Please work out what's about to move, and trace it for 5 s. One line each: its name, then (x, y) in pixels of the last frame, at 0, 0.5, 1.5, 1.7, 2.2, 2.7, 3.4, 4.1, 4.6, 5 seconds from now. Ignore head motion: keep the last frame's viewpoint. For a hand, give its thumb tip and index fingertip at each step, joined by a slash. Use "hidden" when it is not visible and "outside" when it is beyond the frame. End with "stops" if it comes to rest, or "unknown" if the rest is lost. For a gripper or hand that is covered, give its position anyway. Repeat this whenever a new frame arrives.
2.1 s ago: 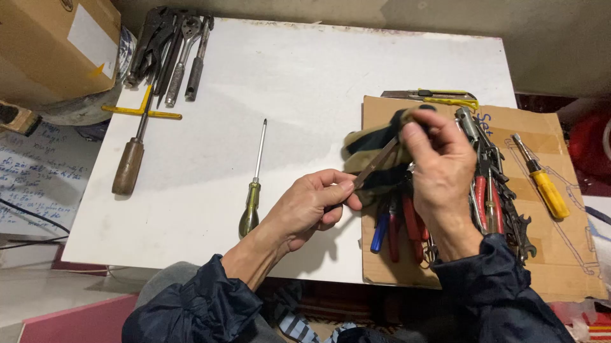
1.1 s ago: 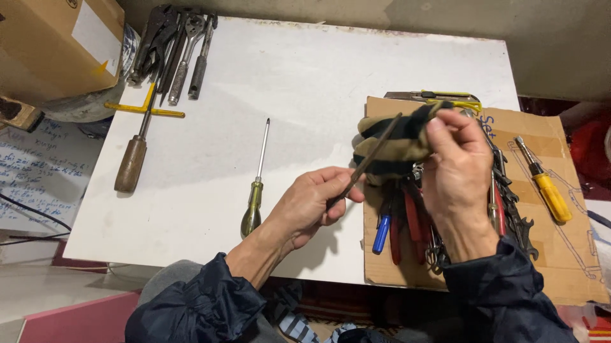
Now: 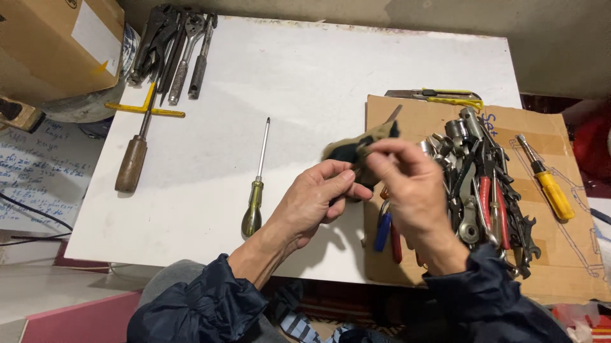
dark metal hand file: (363, 162) (378, 168) (370, 166) (363, 168) (380, 166) (364, 164) (353, 151) (339, 145) stops
khaki and black striped cloth: (361, 152) (393, 145) (380, 145) (364, 159) (395, 150) (369, 153) (372, 148) (357, 176) (353, 167) (331, 142)
left hand: (350, 171)/(358, 171) (353, 177)/(368, 181) (351, 173)/(363, 175) (348, 172)/(360, 175) (358, 179)/(369, 192) (352, 173)/(366, 182) (340, 165)/(352, 168) (327, 160)/(340, 161) (325, 160)/(339, 161) (323, 166)/(331, 161)
right hand: (371, 154)/(376, 143) (438, 113)/(442, 104) (415, 130)/(418, 124) (372, 152)/(373, 142) (437, 120)/(447, 103) (389, 147)/(409, 113) (384, 155)/(402, 120) (352, 177)/(359, 158) (359, 183)/(359, 167) (351, 178)/(357, 146)

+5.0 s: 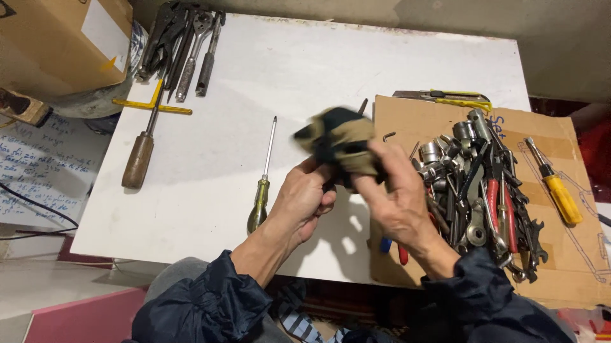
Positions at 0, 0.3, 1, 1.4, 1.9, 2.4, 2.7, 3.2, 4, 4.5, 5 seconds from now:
dark metal hand file: (345, 145) (360, 165) (354, 163) (364, 158) (376, 172) (378, 173) (376, 165) (375, 169) (343, 155) (313, 158) (314, 149)
khaki and black striped cloth: (340, 142) (376, 135) (365, 149) (418, 117) (391, 139) (395, 138) (398, 152) (399, 159) (376, 172) (391, 155) (359, 161)
left hand: (331, 166)/(338, 161) (348, 170)/(359, 172) (347, 170)/(355, 170) (348, 168)/(359, 170) (362, 178)/(370, 180) (363, 180)/(372, 184) (358, 177)/(365, 172) (356, 186)/(360, 180) (349, 154)/(361, 137) (310, 130)/(319, 119) (342, 162)/(335, 144)
right hand: (359, 179)/(366, 147) (394, 148)/(394, 130) (386, 155)/(382, 138) (439, 125)/(438, 114) (397, 145)/(412, 134) (406, 145)/(412, 123) (414, 149)/(411, 129) (408, 160)/(411, 137) (387, 159)/(382, 145) (408, 148)/(411, 118) (380, 173)/(367, 149)

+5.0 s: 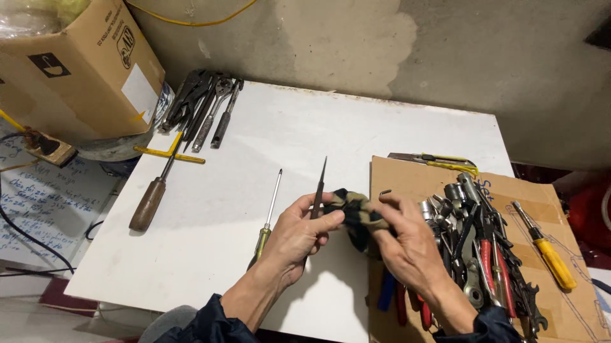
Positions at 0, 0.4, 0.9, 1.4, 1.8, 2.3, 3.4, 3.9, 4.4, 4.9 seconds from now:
dark metal hand file: (317, 203) (326, 209) (293, 180) (310, 181) (339, 215) (349, 221) (356, 237) (359, 232) (365, 231) (367, 236)
khaki and black striped cloth: (357, 215) (364, 255) (349, 244) (361, 240) (352, 228) (365, 226) (377, 220) (409, 212) (386, 224) (388, 219)
left hand: (342, 216)/(336, 199) (348, 224)/(343, 215) (312, 181)/(309, 185) (311, 185)/(321, 189) (337, 224)/(352, 215) (346, 216)/(355, 222) (356, 225)/(369, 234) (354, 226)/(367, 237) (364, 235)/(371, 244) (363, 230)/(371, 248)
right hand: (377, 228)/(365, 204) (379, 220)/(374, 212) (369, 239)/(359, 208) (399, 233)/(391, 218) (352, 234)/(353, 215) (363, 223)/(365, 210) (385, 206)/(385, 195) (436, 189)/(434, 176) (398, 202)/(395, 192) (411, 193)/(409, 182)

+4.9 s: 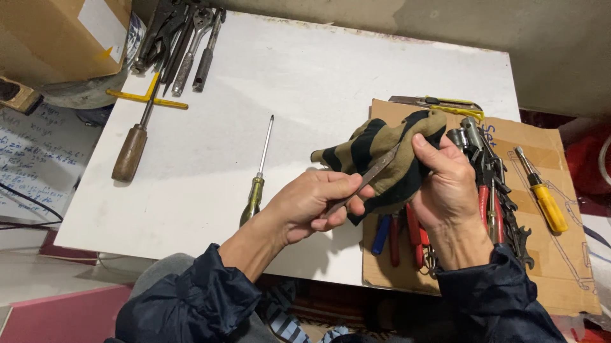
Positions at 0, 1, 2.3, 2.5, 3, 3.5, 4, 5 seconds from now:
dark metal hand file: (364, 180) (353, 162) (360, 163) (364, 170) (361, 164) (360, 155) (361, 162) (367, 174)
khaki and black striped cloth: (387, 162) (395, 162) (372, 184) (390, 173) (376, 180) (364, 191) (370, 190) (388, 172)
left hand: (360, 174)/(367, 193) (346, 161)/(358, 172) (350, 165)/(359, 171) (355, 170)/(364, 175) (352, 162)/(361, 167) (348, 163)/(357, 164) (351, 165)/(359, 169) (355, 174)/(365, 180)
right hand: (414, 134)/(412, 122) (402, 139)/(408, 133) (373, 156)/(381, 150) (414, 131)/(419, 128) (380, 145)/(388, 134) (363, 165)/(364, 157) (370, 157)/(371, 145) (409, 135)/(412, 124)

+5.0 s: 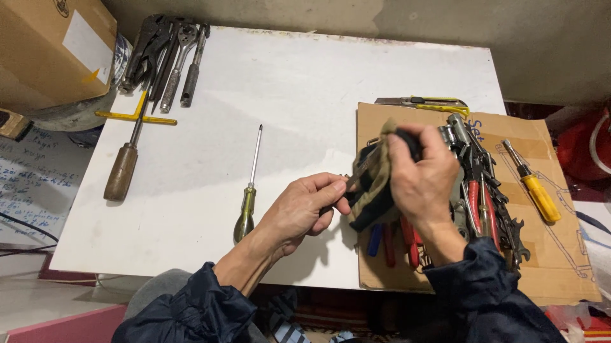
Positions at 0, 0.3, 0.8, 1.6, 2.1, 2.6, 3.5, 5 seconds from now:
dark metal hand file: (354, 179) (348, 173) (351, 181) (347, 177) (344, 174) (345, 175) (343, 167) (348, 170)
khaki and black striped cloth: (375, 176) (360, 190) (377, 176) (372, 174) (368, 178) (374, 177) (357, 187) (363, 194)
left hand: (342, 181)/(353, 185) (337, 178)/(347, 181) (340, 184)/(351, 188) (335, 178)/(349, 178) (331, 176)/(347, 175) (334, 176)/(348, 175) (328, 171)/(344, 168) (336, 178)/(347, 173)
right hand: (392, 139)/(394, 127) (361, 157)/(363, 146) (400, 135)/(402, 125) (393, 134)/(397, 126) (384, 138)/(390, 130) (390, 132)/(395, 122) (361, 156)/(360, 143) (371, 155)/(370, 147)

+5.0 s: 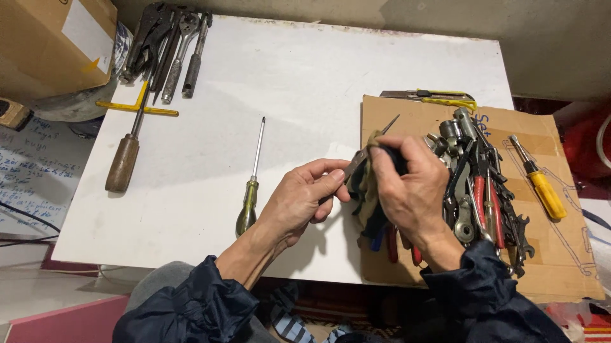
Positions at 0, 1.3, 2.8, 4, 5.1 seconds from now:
khaki and black striped cloth: (368, 189) (370, 196) (374, 207) (368, 188) (372, 181)
right hand: (377, 148)/(376, 141) (373, 150)/(372, 142) (370, 165)/(368, 158) (381, 150)/(381, 142) (389, 147)/(392, 139)

